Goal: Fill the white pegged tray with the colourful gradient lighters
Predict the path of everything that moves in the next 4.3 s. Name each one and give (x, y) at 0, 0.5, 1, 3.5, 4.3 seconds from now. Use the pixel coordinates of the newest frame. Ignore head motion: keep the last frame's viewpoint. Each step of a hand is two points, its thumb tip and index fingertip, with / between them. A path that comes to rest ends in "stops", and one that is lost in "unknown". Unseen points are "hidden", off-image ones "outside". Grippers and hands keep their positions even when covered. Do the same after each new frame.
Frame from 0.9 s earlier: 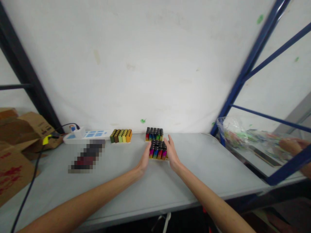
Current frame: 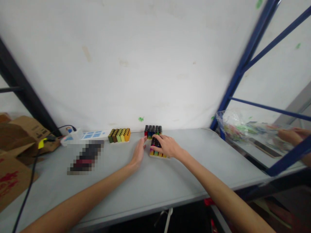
white pegged tray: (158, 155) (171, 149) (173, 150) (179, 148) (179, 148)
bunch of colourful gradient lighters: (159, 146) (176, 144) (180, 147) (189, 147) (191, 147)
smartphone: (86, 158) (86, 158) (86, 158) (83, 148) (73, 160)
left hand: (143, 138)/(148, 136) (166, 148)/(162, 138) (181, 161)/(172, 137) (76, 143)/(90, 140) (41, 159)/(86, 141)
right hand: (151, 147)/(153, 136) (169, 133)/(171, 140) (176, 135)/(176, 142) (189, 137)/(186, 139) (189, 138)/(187, 140)

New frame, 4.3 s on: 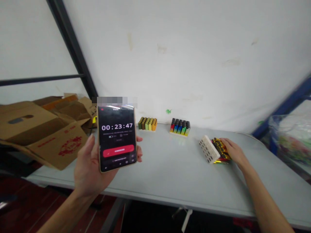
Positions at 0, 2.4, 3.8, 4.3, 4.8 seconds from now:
left hand: (97, 131)/(126, 123) (152, 134)/(149, 123) (210, 158)/(210, 136) stops
right hand: (222, 140)/(218, 141) (226, 138)/(221, 140) (227, 140)/(224, 143) (225, 139)/(224, 143) (226, 135)/(221, 137)

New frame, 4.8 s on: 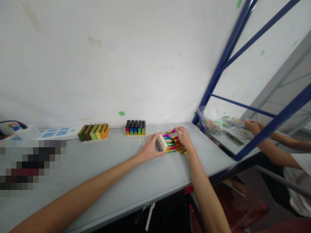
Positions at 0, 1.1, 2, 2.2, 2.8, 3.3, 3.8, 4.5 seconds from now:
bunch of colourful gradient lighters: (173, 142) (177, 142) (175, 143) (176, 143) (178, 143) stops
right hand: (175, 129)/(172, 131) (163, 139)/(160, 136) (169, 135)/(165, 135) (169, 134)/(166, 134) unknown

